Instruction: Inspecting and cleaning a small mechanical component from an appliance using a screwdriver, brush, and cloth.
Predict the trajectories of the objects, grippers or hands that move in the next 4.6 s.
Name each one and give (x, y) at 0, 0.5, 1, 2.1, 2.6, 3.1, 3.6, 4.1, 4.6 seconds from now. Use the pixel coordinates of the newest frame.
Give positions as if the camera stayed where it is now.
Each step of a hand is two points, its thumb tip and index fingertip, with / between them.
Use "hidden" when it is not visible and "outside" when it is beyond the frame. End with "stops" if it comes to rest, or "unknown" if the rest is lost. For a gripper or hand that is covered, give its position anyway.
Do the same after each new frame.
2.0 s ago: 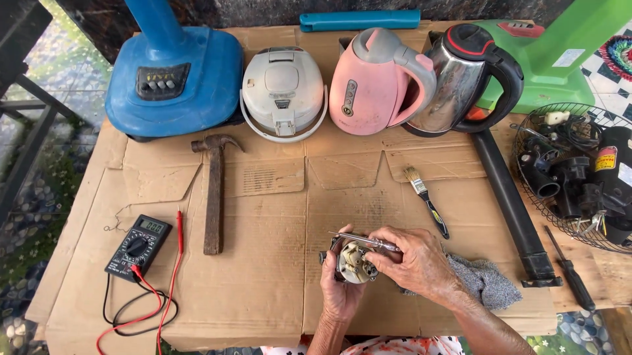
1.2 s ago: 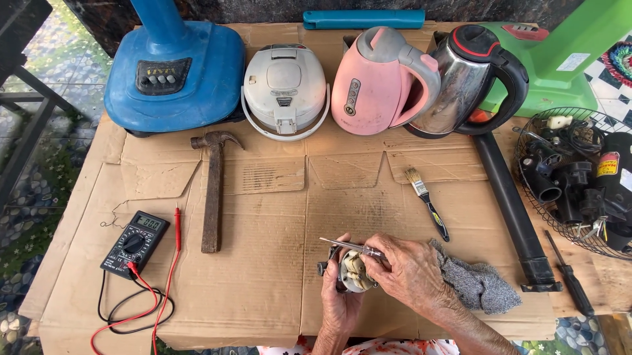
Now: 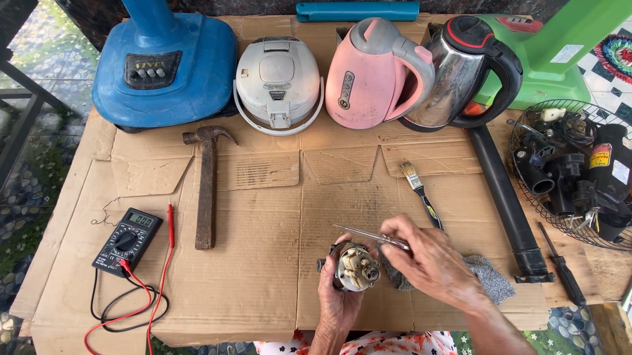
small appliance motor with cream gear housing: (354, 267) (346, 272) (346, 274) (344, 272) (343, 273) (352, 278) (345, 276) stops
slim clear-handled screwdriver: (375, 237) (391, 257) (390, 258) (384, 261) (379, 257) (378, 248) (388, 255) (382, 263) (376, 266)
left hand: (330, 258)/(350, 236) (320, 259)/(346, 238) (320, 261)/(346, 240) (320, 262)/(339, 241) (320, 262)/(337, 242) (327, 269)/(347, 241) (316, 265)/(346, 243) (318, 264)/(346, 243) (322, 263)/(345, 244)
right hand: (385, 249)/(384, 234) (413, 258)/(404, 248) (416, 254)/(403, 250) (402, 263)/(388, 262) (401, 251)/(391, 251) (383, 255)/(389, 242) (405, 259)/(398, 245) (411, 256)/(395, 256) (392, 265)/(386, 265)

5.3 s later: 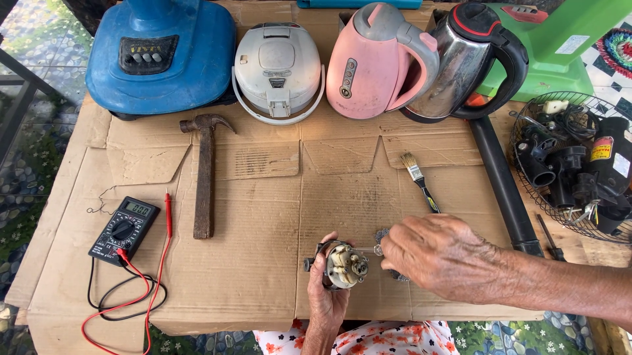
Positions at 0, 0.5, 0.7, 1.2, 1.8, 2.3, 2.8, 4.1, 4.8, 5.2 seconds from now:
small appliance motor with cream gear housing: (342, 264) (339, 263) (336, 261) (334, 259) (329, 261) (327, 258) stops
left hand: (321, 254)/(336, 234) (320, 251)/(333, 233) (316, 250)/(330, 232) (317, 251)/(330, 239) (314, 254)/(323, 237) (311, 253)/(314, 228) (314, 251)/(328, 239) (311, 251)/(312, 226) (313, 249)/(329, 239) (312, 247)/(324, 236)
right hand: (377, 264)/(396, 246) (397, 236)/(390, 231) (393, 247)/(392, 236) (400, 235)/(414, 241) (394, 244)/(409, 242) (405, 245)/(404, 232) (403, 243)/(393, 237) (398, 244)/(410, 258) (415, 235)/(392, 242) (396, 242)/(382, 238)

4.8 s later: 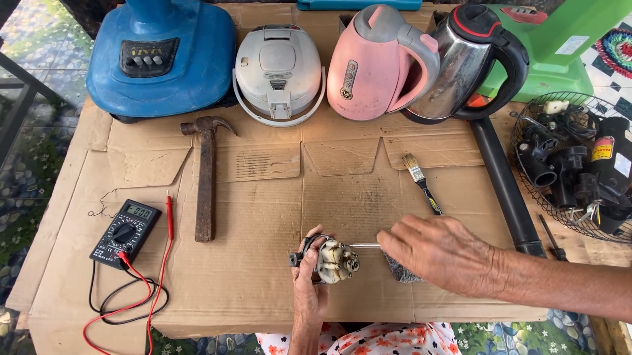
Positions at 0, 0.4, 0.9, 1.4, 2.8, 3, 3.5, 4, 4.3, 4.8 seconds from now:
small appliance motor with cream gear housing: (328, 259) (325, 259) (321, 260) (327, 259) (312, 263) (314, 262) (317, 264) (316, 266) (314, 268) (309, 270)
slim clear-handled screwdriver: (375, 246) (372, 248) (377, 244) (381, 247) (374, 255) (373, 261) (372, 264) (367, 268) stops
left hand: (313, 251)/(330, 240) (312, 249)/(325, 238) (315, 256)/(310, 229) (314, 253)/(319, 230) (286, 258)/(307, 230) (286, 256)/(311, 229) (290, 256)/(315, 232) (294, 263)/(312, 231) (291, 268)/(305, 233) (287, 276)/(297, 235)
right hand: (416, 236)/(393, 243) (397, 243)/(382, 239) (386, 242)/(393, 252) (398, 252)/(391, 244) (392, 259)/(388, 246) (394, 257)/(383, 253) (397, 255)/(378, 255) (389, 274)/(374, 262) (395, 276)/(380, 264) (405, 269)/(379, 267)

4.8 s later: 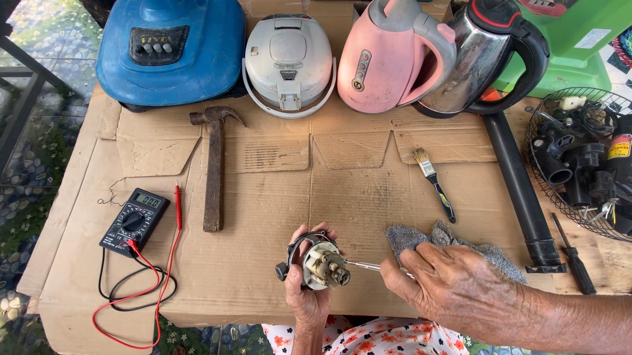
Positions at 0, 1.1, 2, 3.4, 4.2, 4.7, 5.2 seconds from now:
slim clear-handled screwdriver: (379, 267) (378, 265) (380, 271) (377, 270) (375, 265) (380, 261) (384, 255)
left hand: (295, 268)/(306, 227) (296, 267)/(305, 227) (296, 267)/(304, 228) (297, 269)/(306, 229) (295, 272)/(296, 231) (295, 278)/(289, 236) (297, 275)/(291, 233)
right hand: (416, 265)/(390, 262) (391, 270)/(391, 263) (373, 291)/(396, 268) (391, 293)/(384, 269) (400, 258)/(394, 263) (387, 267)/(398, 257) (393, 272)/(396, 250)

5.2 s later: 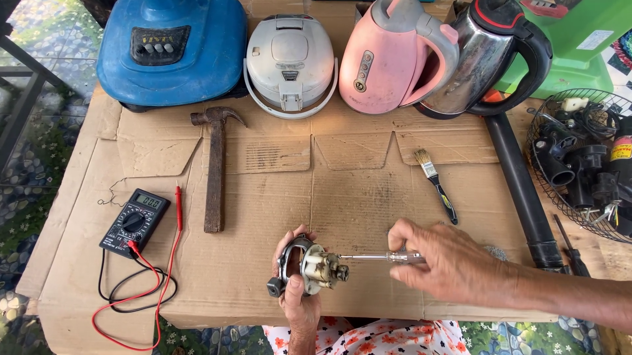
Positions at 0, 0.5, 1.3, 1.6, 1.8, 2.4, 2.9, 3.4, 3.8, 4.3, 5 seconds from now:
slim clear-handled screwdriver: (384, 257) (376, 263) (377, 261) (379, 262) (377, 257) (374, 264) (375, 256) (371, 261) (377, 259) (384, 259) (388, 265)
left hand: (297, 279)/(291, 236) (291, 275)/(289, 235) (289, 274)/(291, 234) (294, 283)/(285, 238) (300, 291)/(289, 245) (289, 273)/(290, 233) (299, 292)/(287, 244) (285, 273)/(288, 232) (299, 280)/(290, 235) (294, 267)/(299, 226) (296, 261)/(313, 226)
right hand: (394, 274)/(396, 253) (398, 260)/(386, 253) (399, 262)/(388, 250) (388, 265)/(400, 263) (389, 255)/(397, 271) (398, 273)/(384, 258) (387, 250)/(395, 268) (395, 260)/(383, 256) (390, 263)/(400, 263) (404, 261)/(405, 254) (410, 265)/(401, 260)

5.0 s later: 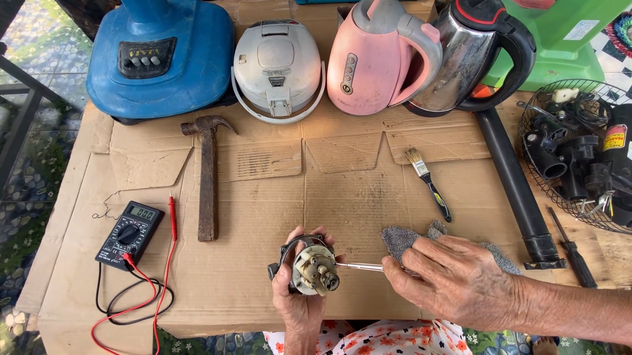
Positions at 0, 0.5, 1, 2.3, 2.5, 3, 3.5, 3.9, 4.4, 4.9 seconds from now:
small appliance motor with cream gear housing: (310, 267) (312, 267) (311, 267) (339, 248) (346, 218) (348, 183) (323, 177) (319, 180) stops
slim clear-handled screwdriver: (376, 267) (380, 268) (377, 266) (398, 246) (413, 231) (408, 202) (377, 173) (372, 194) (370, 207) (372, 207)
left hand: (286, 267)/(303, 230) (288, 267)/(304, 231) (293, 272)/(299, 232) (336, 257)/(328, 217) (341, 217)/(335, 188) (324, 166)/(355, 156) (291, 164)/(327, 151) (281, 166)/(325, 151) (282, 166)/(324, 154) (287, 167)/(327, 154)
right hand: (398, 266)/(389, 262) (391, 269)/(393, 258) (404, 263)/(389, 257) (406, 244)/(412, 255) (415, 242)/(414, 237) (415, 209)/(407, 198) (381, 177)/(376, 163) (376, 200)/(375, 191) (374, 213)/(377, 205) (378, 213)/(379, 206)

